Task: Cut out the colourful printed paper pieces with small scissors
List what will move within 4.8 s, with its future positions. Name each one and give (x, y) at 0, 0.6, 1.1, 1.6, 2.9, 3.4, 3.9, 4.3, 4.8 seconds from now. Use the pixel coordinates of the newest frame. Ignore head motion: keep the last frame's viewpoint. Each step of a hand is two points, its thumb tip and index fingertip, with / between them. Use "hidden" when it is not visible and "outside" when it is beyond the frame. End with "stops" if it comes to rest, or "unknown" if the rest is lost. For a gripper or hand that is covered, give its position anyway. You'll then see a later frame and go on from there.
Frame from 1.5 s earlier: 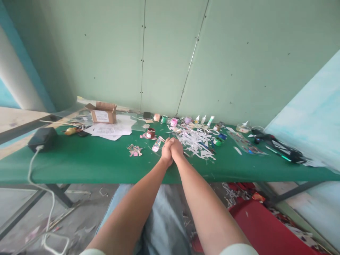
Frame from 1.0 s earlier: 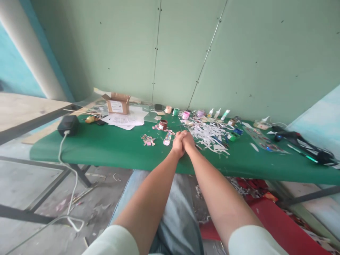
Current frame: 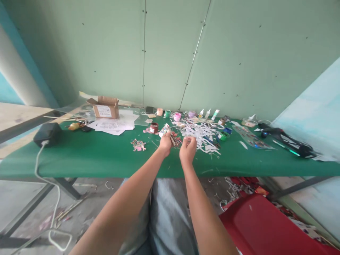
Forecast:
metal hole punch pliers: (169, 135) (170, 140) (168, 141) (164, 141) (168, 132) (168, 135) (172, 145) (168, 152) (164, 151)
colourful printed paper piece with pink rounded end: (164, 130) (170, 133) (169, 135) (165, 134) (167, 127) (169, 129) (176, 139) (171, 146) (171, 138)
left hand: (169, 132)/(175, 133) (180, 140)/(172, 142) (179, 140)/(167, 144) (161, 128)/(164, 143) (177, 128)/(173, 138) (177, 131)/(169, 142) (170, 142)/(172, 146) (161, 148)/(161, 152) (161, 148)/(160, 152)
right hand: (185, 138)/(185, 139) (184, 138)/(178, 141) (179, 139)/(176, 145) (177, 133)/(172, 139) (172, 130)/(169, 138) (171, 129)/(171, 142) unknown

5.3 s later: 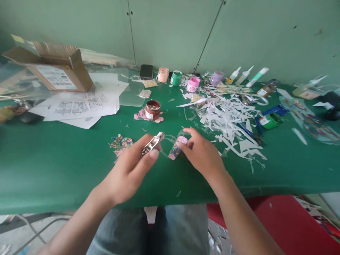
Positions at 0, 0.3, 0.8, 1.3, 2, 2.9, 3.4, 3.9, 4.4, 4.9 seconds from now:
metal hole punch pliers: (152, 145) (183, 134) (210, 152) (199, 154) (195, 152) (195, 152) (195, 152) (196, 155) (196, 155) (194, 158)
left hand: (158, 151)/(157, 156) (186, 142)/(190, 140) (172, 149)/(187, 152) (173, 149)/(174, 145) (174, 141)/(175, 144) (177, 154)/(178, 146) stops
right hand: (182, 139)/(184, 131) (177, 158)/(176, 137) (210, 159)/(208, 157) (201, 156)/(201, 156) (197, 154)/(196, 151) (196, 153)/(194, 152) (195, 154)/(194, 150) (216, 130)/(234, 148) unknown

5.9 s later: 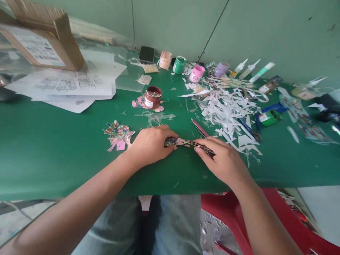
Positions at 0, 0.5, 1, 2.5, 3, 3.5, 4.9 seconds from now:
metal hole punch pliers: (197, 145) (199, 146) (197, 146) (197, 148) (202, 152) (202, 152) (194, 153)
left hand: (174, 145)/(177, 138) (175, 145)/(178, 139) (175, 146)/(177, 140) (179, 148)/(179, 141) (179, 148)/(178, 141) (179, 149)/(179, 140) (176, 147)/(179, 153)

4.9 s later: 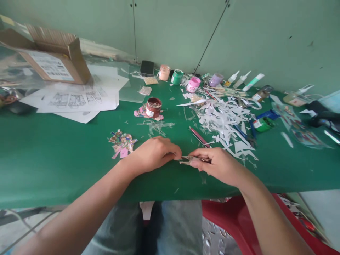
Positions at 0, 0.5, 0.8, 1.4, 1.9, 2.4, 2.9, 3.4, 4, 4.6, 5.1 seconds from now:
metal hole punch pliers: (193, 159) (195, 153) (199, 147) (191, 154) (187, 151) (189, 154) (189, 153) (188, 153) (194, 159) (194, 159) (182, 145)
colourful printed paper piece with pink rounded end: hidden hidden (176, 143) (171, 144) (172, 145) (172, 154) (173, 155) (173, 157) (173, 157) (173, 156) (170, 145)
left hand: (177, 154)/(180, 160) (174, 147)/(180, 152) (171, 144)/(174, 143) (169, 138)/(168, 138) (166, 140)/(168, 137) (166, 144)/(170, 143) (167, 145)/(170, 145) (168, 146)/(172, 146) (168, 146)/(172, 147) (168, 147)/(171, 145) (168, 137)/(167, 130)
right hand: (190, 162)/(187, 163) (193, 155)/(191, 154) (198, 153)/(196, 145) (188, 157)/(189, 152) (185, 154)/(185, 150) (188, 156)/(184, 151) (187, 155)/(185, 150) (187, 157)/(188, 147) unknown

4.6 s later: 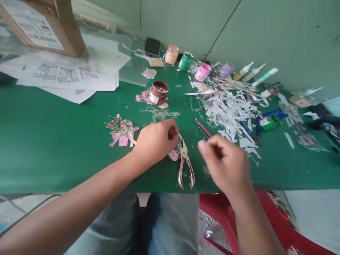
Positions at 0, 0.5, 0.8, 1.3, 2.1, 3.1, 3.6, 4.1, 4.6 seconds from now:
metal hole punch pliers: (185, 161) (187, 137) (185, 133) (182, 136) (200, 137) (213, 127) (206, 121) (202, 140) (193, 148)
colourful printed paper piece with pink rounded end: (176, 148) (175, 136) (172, 131) (171, 136) (184, 126) (187, 130) (188, 123) (184, 115) (185, 133)
left hand: (172, 138)/(175, 136) (172, 127)/(173, 119) (171, 123)/(174, 116) (170, 127)/(170, 120) (185, 119)/(172, 115) (172, 127)/(173, 127) (183, 125)/(176, 122) (172, 125)/(169, 137) (172, 137)/(170, 147)
right hand: (200, 145)/(209, 158) (188, 143)/(190, 144) (183, 137)/(182, 129) (184, 139)/(177, 132) (188, 139)/(190, 140) (206, 127)/(210, 123) (195, 118)/(194, 131) (195, 139)/(197, 143) (190, 149)/(191, 153)

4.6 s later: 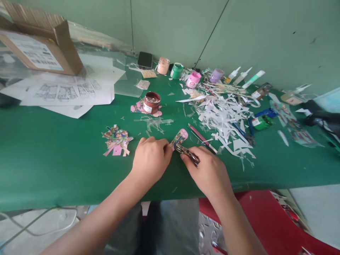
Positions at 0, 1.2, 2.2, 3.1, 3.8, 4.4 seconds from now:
metal hole punch pliers: (188, 154) (189, 155) (200, 149) (192, 155) stops
colourful printed paper piece with pink rounded end: (178, 140) (178, 141) (190, 167) (174, 155) stops
left hand: (167, 144)/(166, 154) (168, 144)/(166, 154) (173, 144)/(174, 146) (168, 148)/(171, 148) (168, 151)/(169, 150) (168, 150)/(169, 151)

